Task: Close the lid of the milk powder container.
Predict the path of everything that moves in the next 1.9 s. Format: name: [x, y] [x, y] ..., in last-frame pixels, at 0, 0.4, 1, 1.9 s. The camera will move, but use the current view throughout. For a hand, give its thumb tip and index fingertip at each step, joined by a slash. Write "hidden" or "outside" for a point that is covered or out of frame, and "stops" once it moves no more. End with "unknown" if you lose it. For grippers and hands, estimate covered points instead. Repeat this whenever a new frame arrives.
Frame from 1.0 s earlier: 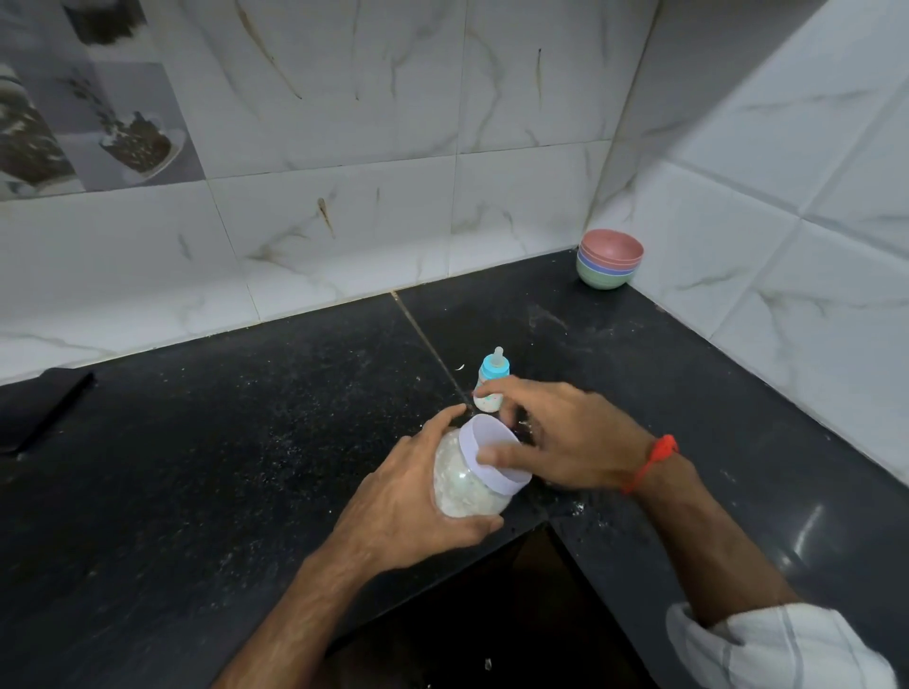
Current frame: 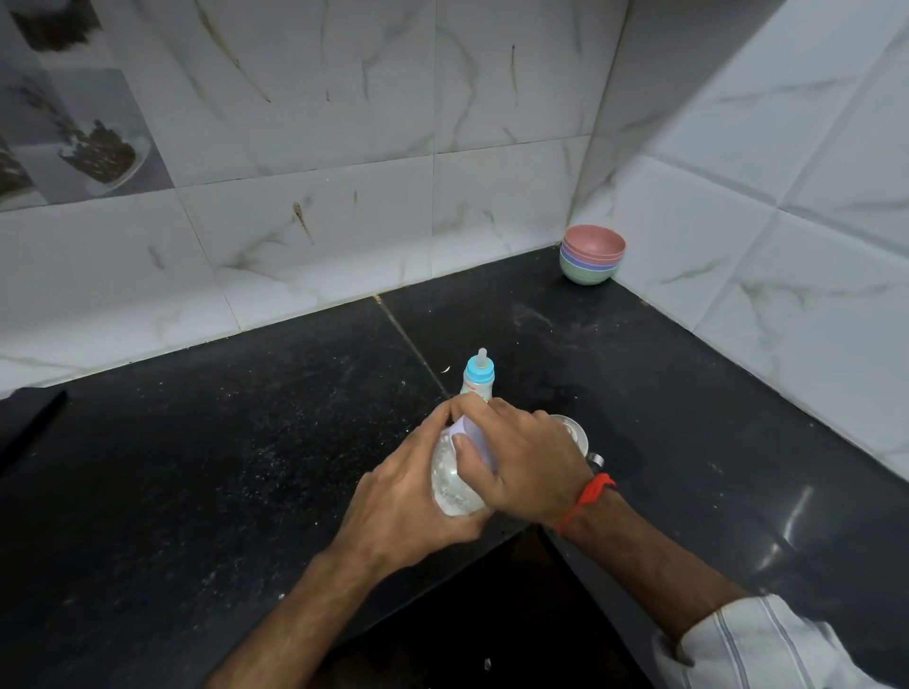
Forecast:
clear milk powder jar: [459, 473] [425, 390] stops
lavender jar lid: [476, 442] [430, 358] [421, 370] [422, 369]
small translucent bottle cap: hidden [429, 468] [429, 468] [445, 430]
small pot with steel lid: [571, 442] [571, 442] [547, 433] [531, 376]
left hand: [499, 515]/[474, 404] [461, 403]/[405, 351] [446, 412]/[400, 366] [460, 443]/[436, 416]
right hand: [456, 439]/[458, 414] [516, 414]/[534, 408] [524, 457]/[562, 400] [513, 402]/[540, 350]

